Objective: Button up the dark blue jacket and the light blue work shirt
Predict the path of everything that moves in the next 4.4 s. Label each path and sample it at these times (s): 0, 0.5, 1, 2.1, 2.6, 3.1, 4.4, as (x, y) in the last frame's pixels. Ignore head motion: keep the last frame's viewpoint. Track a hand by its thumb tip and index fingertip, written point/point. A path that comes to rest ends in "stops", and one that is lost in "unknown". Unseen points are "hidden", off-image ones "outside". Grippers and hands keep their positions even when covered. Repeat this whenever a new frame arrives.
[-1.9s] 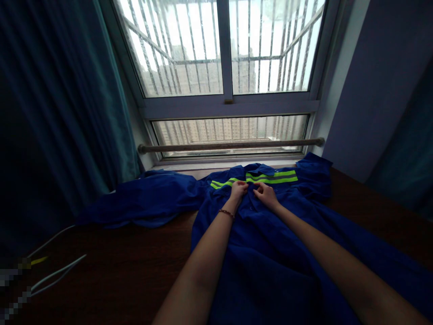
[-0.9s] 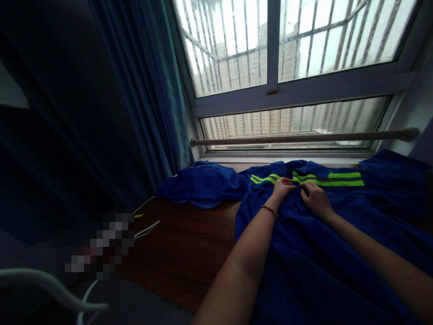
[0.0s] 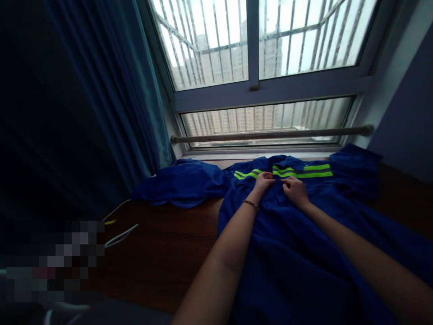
left hand: (278, 181)/(273, 175) (277, 181)/(272, 174) (277, 181)/(272, 175) (275, 183)/(272, 174) (276, 183)/(273, 174) (276, 181)/(274, 174) (274, 171)/(278, 170)

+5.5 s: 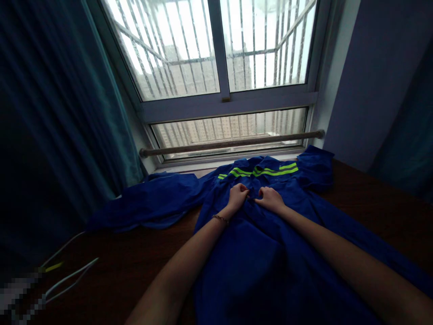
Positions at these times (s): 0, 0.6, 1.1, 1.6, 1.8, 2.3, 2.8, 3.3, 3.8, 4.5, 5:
right hand: (255, 199)/(260, 197) (261, 187)/(257, 188) (258, 190)/(256, 190) (256, 194)/(257, 192) (256, 194)/(257, 191) (257, 190)/(256, 190) (260, 189)/(255, 188) (260, 190)/(254, 188) (261, 190)/(256, 189) (257, 192)/(256, 191) (260, 189)/(259, 189)

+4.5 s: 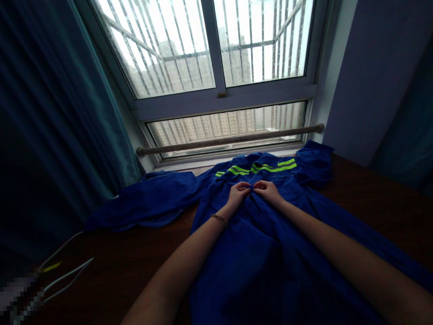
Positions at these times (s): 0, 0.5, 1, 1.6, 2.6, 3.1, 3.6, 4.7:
dark blue jacket with neon stripes: (257, 210) (257, 210) (257, 202) (261, 191) (264, 201) (264, 212) (260, 206) (261, 209)
left hand: (253, 189)/(251, 186) (250, 190)/(254, 187) (252, 190)/(253, 178) (279, 208)/(271, 207) (279, 271)/(268, 248) (280, 308)/(261, 282) (256, 204)/(257, 205) (260, 205)/(255, 203)
right hand: (254, 189)/(254, 188) (257, 185)/(257, 186) (261, 191)/(256, 188) (265, 179)/(261, 182) (273, 219)/(274, 213) (304, 263)/(311, 267) (262, 206)/(263, 208) (261, 202)/(259, 203)

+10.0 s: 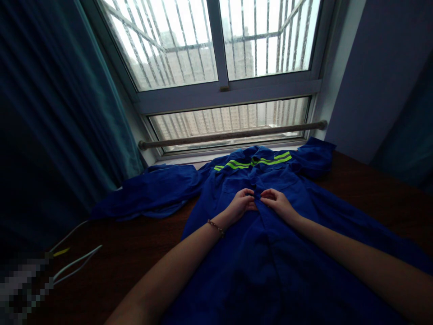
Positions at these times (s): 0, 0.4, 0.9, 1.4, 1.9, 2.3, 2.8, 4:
left hand: (256, 200)/(254, 193) (257, 200)/(254, 192) (257, 199)/(254, 193) (258, 199)/(257, 202) stops

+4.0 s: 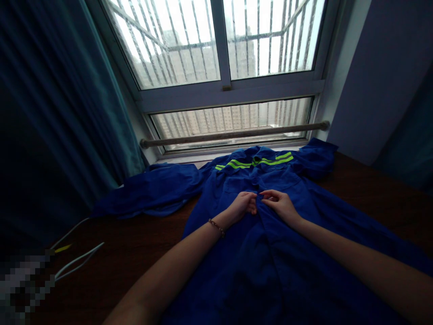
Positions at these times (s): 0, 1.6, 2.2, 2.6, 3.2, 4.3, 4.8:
dark blue jacket with neon stripes: (262, 205) (261, 204) (257, 189) stops
left hand: (260, 197)/(259, 201) (253, 199)/(247, 195) (246, 186)/(242, 177) (242, 190)/(242, 188) (262, 208)/(262, 208) (260, 202)/(256, 201) (263, 209)/(261, 207)
right hand: (263, 200)/(260, 195) (266, 198)/(265, 188) (264, 181)/(266, 175) (267, 180)/(269, 177) (252, 200)/(258, 197) (267, 202)/(264, 202) (265, 206)/(264, 207)

